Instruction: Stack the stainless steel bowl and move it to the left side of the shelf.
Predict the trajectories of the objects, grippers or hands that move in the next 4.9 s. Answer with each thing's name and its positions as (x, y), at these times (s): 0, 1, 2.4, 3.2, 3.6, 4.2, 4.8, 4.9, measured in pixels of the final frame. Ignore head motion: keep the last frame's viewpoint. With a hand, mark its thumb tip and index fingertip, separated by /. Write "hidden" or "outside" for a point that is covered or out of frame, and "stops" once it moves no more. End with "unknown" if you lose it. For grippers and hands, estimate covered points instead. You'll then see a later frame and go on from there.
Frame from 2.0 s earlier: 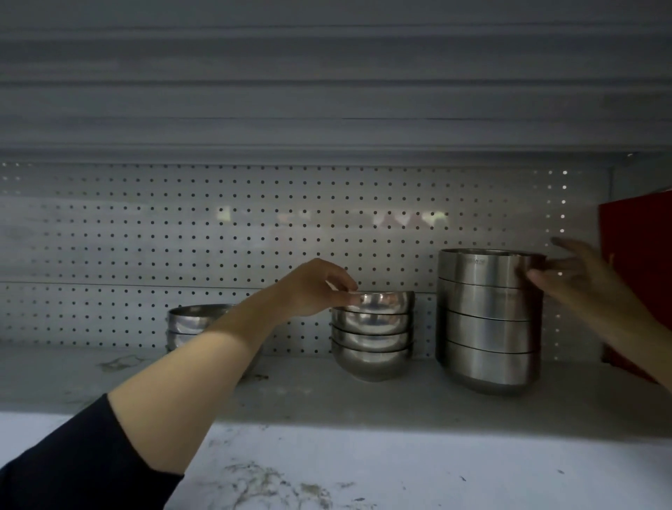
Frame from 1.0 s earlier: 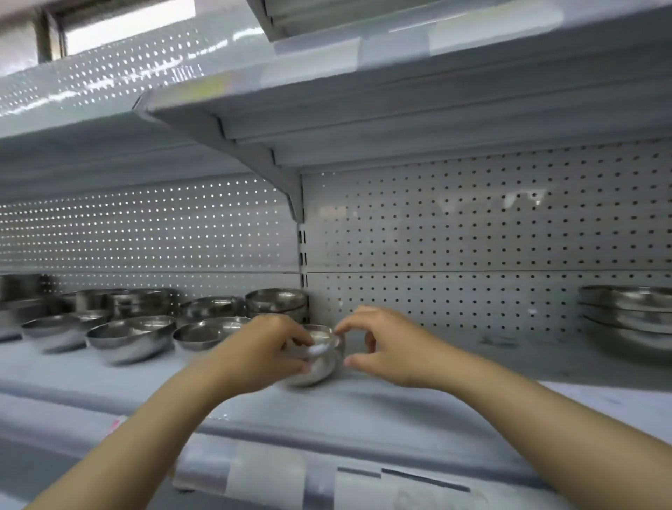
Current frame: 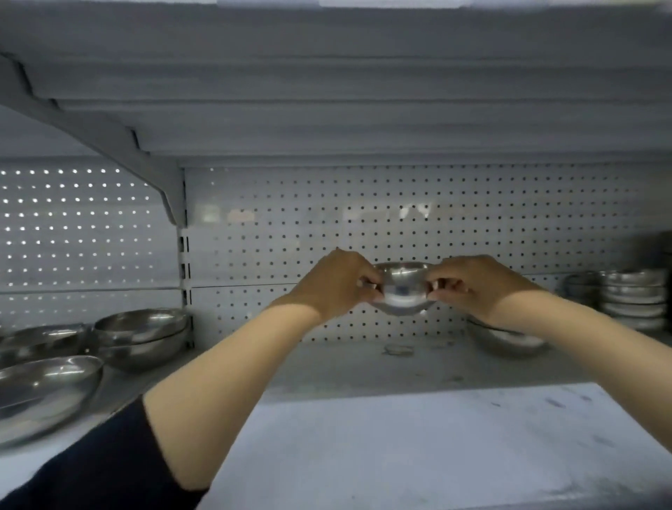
rounded steel bowl: (402, 287) (521, 287) hidden (500, 287) stops
rounded steel bowl: (44, 397) hidden (71, 375) (341, 329) (340, 340) stops
left hand: (383, 293)/(388, 284) (493, 291)/(497, 285) outside (308, 338)/(302, 335) (294, 339)/(306, 322) (118, 341)/(115, 336) (110, 366)/(108, 342) (108, 371)/(103, 359)
right hand: (428, 294)/(420, 291) (541, 294)/(533, 299) (63, 389)/(72, 390) (346, 336)/(353, 342) (339, 343)/(336, 339) (150, 331)/(151, 336) (150, 346)/(161, 322) (150, 350)/(162, 322)

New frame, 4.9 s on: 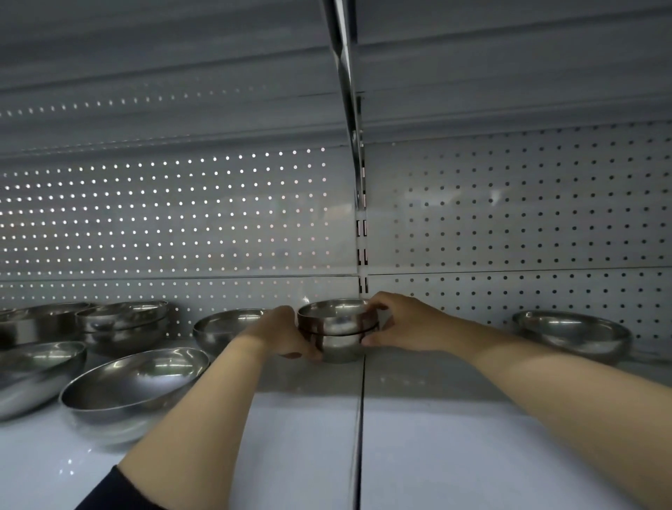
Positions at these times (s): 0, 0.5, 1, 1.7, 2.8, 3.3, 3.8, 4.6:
nested pair of rounded steel bowls: (338, 329) (366, 296) (556, 284) (567, 314) (549, 306) stops
rounded steel bowl: (128, 394) (128, 394) (128, 394) (128, 394) (128, 394) (182, 389) (176, 371) (237, 301)
left hand: (316, 360)/(304, 348) (355, 332)/(342, 318) (547, 314)/(511, 296) (554, 338)/(522, 330) (461, 338)/(442, 303) (83, 425)/(115, 388) (92, 393)/(83, 398) (209, 313)/(214, 317)
right hand: (359, 341)/(358, 311) (390, 308)/(390, 281) (607, 301)/(592, 268) (615, 333)/(602, 304) (632, 279)/(622, 264) (119, 423)/(118, 374) (141, 376)/(127, 381) (219, 313)/(236, 313)

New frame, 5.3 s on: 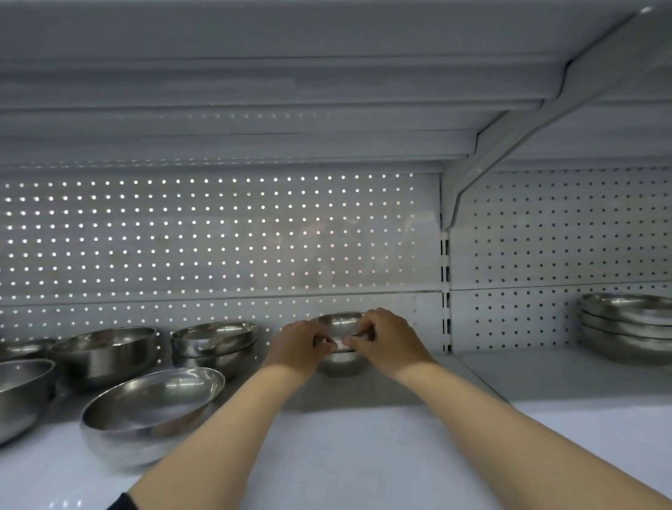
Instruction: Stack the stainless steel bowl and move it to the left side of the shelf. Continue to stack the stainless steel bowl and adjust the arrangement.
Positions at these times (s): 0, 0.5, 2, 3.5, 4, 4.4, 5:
rounded steel bowl: (151, 415) (151, 415) (162, 409) (339, 320) stops
straight-sided steel bowl: (23, 400) (23, 400) (23, 400) (23, 400) (23, 400) (23, 400) outside
left hand: (331, 339)/(330, 343) (329, 337)/(328, 342) (129, 445)/(117, 441) (328, 342)/(315, 317) (324, 342)/(315, 309) (322, 342)/(315, 313) outside
right hand: (344, 336)/(357, 335) (347, 337)/(355, 332) (182, 420)/(190, 422) (355, 331)/(355, 320) (352, 332)/(358, 321) (352, 324)/(361, 310) (93, 386)/(100, 359)

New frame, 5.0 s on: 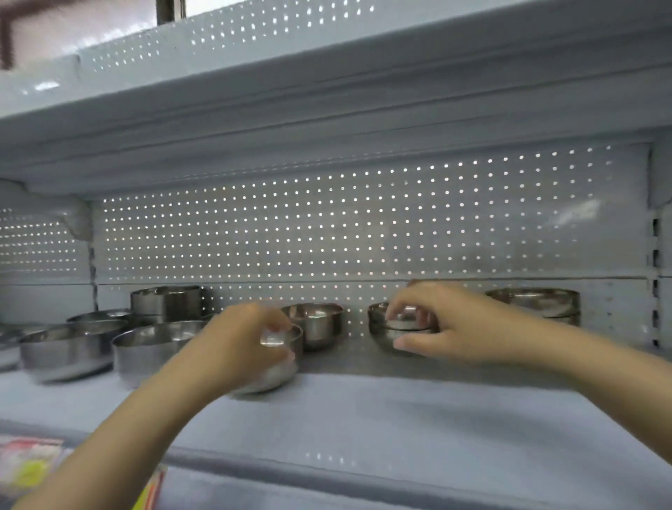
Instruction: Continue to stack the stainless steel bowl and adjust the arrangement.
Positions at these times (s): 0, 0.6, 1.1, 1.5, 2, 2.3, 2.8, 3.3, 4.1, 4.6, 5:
straight-sided steel bowl: (269, 358) (271, 358) (309, 257) (313, 290) (307, 301) (304, 302) (285, 304) stops
straight-sided steel bowl: (150, 353) (150, 353) (150, 353) (150, 353) (150, 353) (150, 353) (150, 353) (174, 354) (310, 276) (306, 282) (302, 282)
left hand: (289, 344)/(295, 326) (229, 373)/(223, 369) (289, 262)/(282, 268) (297, 292)/(294, 295) (297, 302)/(295, 302) (297, 303)/(295, 304) (237, 295)/(239, 284) (148, 358)/(131, 367) (291, 274)/(284, 281) (290, 277)/(286, 283) (256, 305)/(259, 297)
right hand: (388, 339)/(380, 320) (250, 370)/(252, 358) (311, 256)/(305, 256) (317, 288)/(314, 287) (317, 298)/(314, 301) (316, 298)/(313, 300) (253, 302)/(251, 294) (167, 353)/(173, 352) (305, 273)/(317, 276) (305, 275)/(317, 282) (283, 282)/(291, 275)

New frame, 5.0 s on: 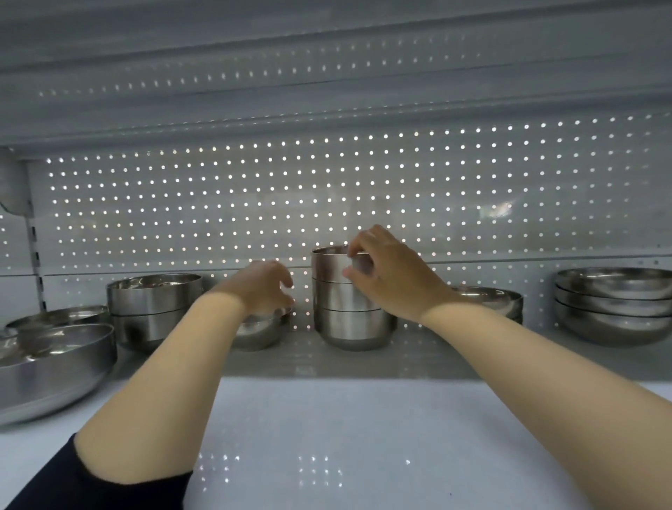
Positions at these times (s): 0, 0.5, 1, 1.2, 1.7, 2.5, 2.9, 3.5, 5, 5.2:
small rounded steel bowl: (259, 329) (255, 325) (241, 326) (291, 255) (474, 253) (470, 285) stops
straight-sided steel bowl: (52, 372) (52, 372) (52, 372) (52, 372) (52, 372) (52, 372) (52, 372) (52, 372) (84, 250) (125, 228)
left hand: (292, 297)/(289, 286) (223, 326)/(230, 314) (213, 334)/(201, 321) (266, 270)/(253, 259) (455, 259)/(452, 247) (454, 291)/(451, 284) (455, 291)/(459, 288) (452, 274)/(450, 260) (2, 256)/outside (76, 233)/(55, 231)
right hand: (343, 266)/(349, 256) (280, 326)/(270, 298) (264, 317)/(269, 320) (321, 257)/(316, 254) (500, 249)/(503, 251) (491, 287)/(503, 290) (494, 291)/(506, 297) (488, 274)/(494, 275) (65, 244)/(79, 245) (112, 212)/(126, 222)

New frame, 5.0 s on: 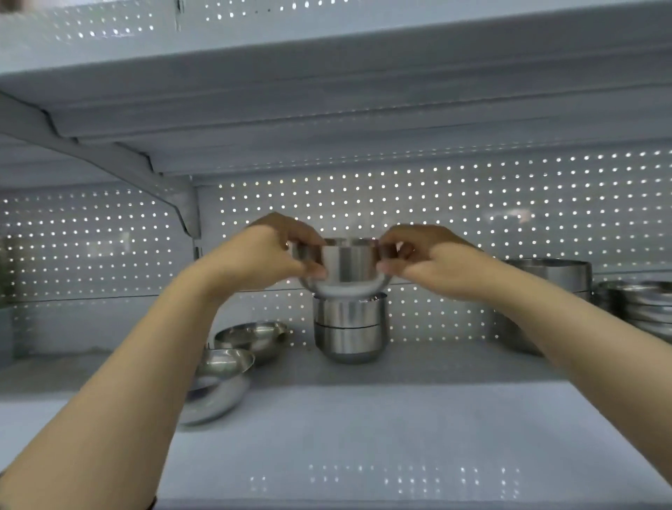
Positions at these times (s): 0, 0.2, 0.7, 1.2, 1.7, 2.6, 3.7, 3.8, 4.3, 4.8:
straight-sided steel bowl: (344, 267) (351, 246) (348, 285) (348, 286) (348, 285) (348, 285) (348, 285) (348, 285) (348, 285) hidden
rounded steel bowl: (217, 385) (217, 385) (217, 385) (217, 385) (191, 390) (246, 326) (241, 332) (240, 332) hidden hidden
left hand: (330, 272)/(328, 262) (338, 252)/(336, 249) (333, 293)/(332, 288) (330, 290)/(334, 273) (196, 380)/(190, 391) (235, 325)/(240, 322) (303, 337)/(300, 336) (360, 351)/(354, 346) outside outside
right hand: (375, 260)/(379, 261) (370, 232)/(377, 241) (362, 274)/(370, 283) (361, 279)/(363, 268) (224, 390)/(211, 376) (270, 319)/(266, 319) (323, 352)/(326, 350) (371, 364)/(372, 357) outside outside

